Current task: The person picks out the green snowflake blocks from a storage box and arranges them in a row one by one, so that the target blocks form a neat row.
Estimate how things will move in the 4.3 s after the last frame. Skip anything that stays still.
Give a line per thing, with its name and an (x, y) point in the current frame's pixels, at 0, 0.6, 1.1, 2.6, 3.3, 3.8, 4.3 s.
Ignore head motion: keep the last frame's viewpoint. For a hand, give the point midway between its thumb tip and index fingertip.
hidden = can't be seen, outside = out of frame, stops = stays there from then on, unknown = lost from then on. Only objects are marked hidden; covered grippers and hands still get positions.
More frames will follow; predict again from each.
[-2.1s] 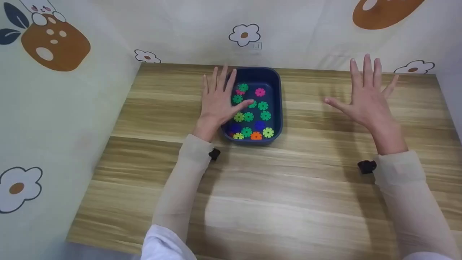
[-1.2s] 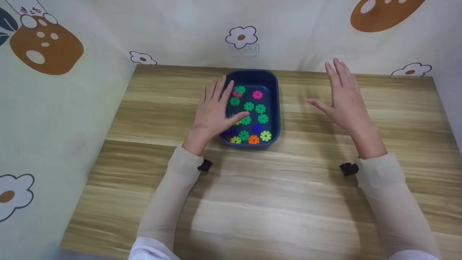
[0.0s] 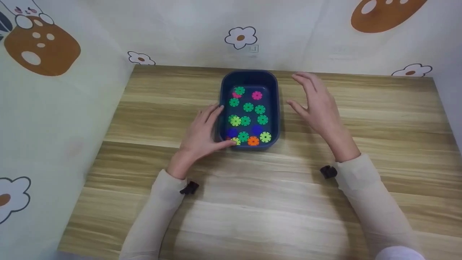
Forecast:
green snowflake block: (243, 136) (243, 136) (243, 136) (242, 138) (242, 138) (241, 134) (240, 125)
right hand: (287, 90) (272, 95) (253, 107) (242, 140) (239, 135) (237, 133) (237, 124)

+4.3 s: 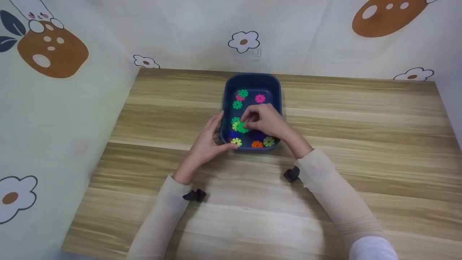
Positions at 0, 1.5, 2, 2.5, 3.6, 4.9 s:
green snowflake block: (243, 127) (260, 104) (269, 100) (278, 95) (291, 93) (297, 98)
right hand: (240, 126) (261, 102) (270, 97) (280, 93) (294, 93) (299, 97)

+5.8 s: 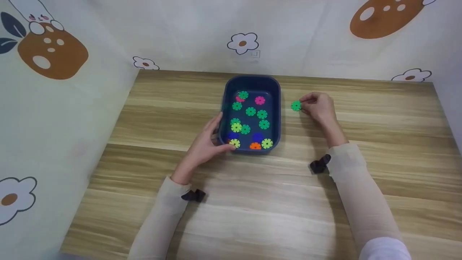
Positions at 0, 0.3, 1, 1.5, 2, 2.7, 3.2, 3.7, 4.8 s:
right hand: (299, 105) (300, 104) (300, 100) (298, 97) (295, 94) (286, 92) (275, 92) (259, 95) (238, 107)

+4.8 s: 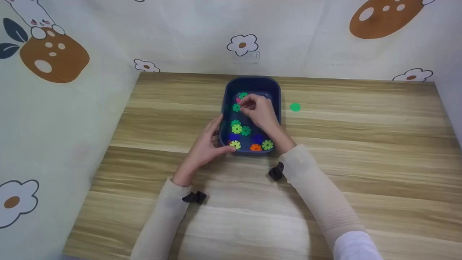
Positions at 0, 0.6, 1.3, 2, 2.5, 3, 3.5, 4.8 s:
green snowflake block: (236, 123) (236, 123) (236, 123) (238, 131) (240, 133) (240, 133) (239, 127) (239, 116)
right hand: (238, 109) (236, 116) (233, 128) (233, 134) (234, 136) (238, 137) (236, 129) (237, 116)

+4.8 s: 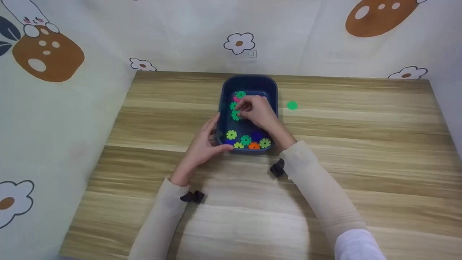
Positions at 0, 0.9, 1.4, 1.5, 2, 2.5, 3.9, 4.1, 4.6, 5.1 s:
green snowflake block: (237, 115) (256, 99) (271, 94) (273, 93) (286, 92) (297, 95) (304, 104) stops
right hand: (234, 114) (255, 98) (270, 94) (273, 93) (287, 92) (297, 94) (306, 104) (307, 101) (309, 97) (304, 94)

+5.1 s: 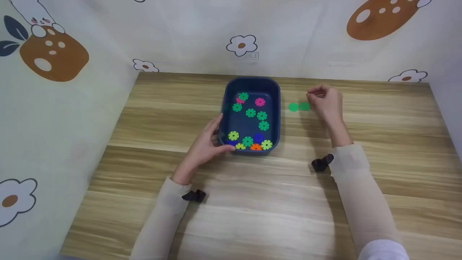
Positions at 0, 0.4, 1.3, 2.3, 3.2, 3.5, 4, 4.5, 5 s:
right hand: (305, 96) (300, 95) (283, 95) (258, 107) (239, 130) (242, 140) (244, 143) (241, 143) (240, 140)

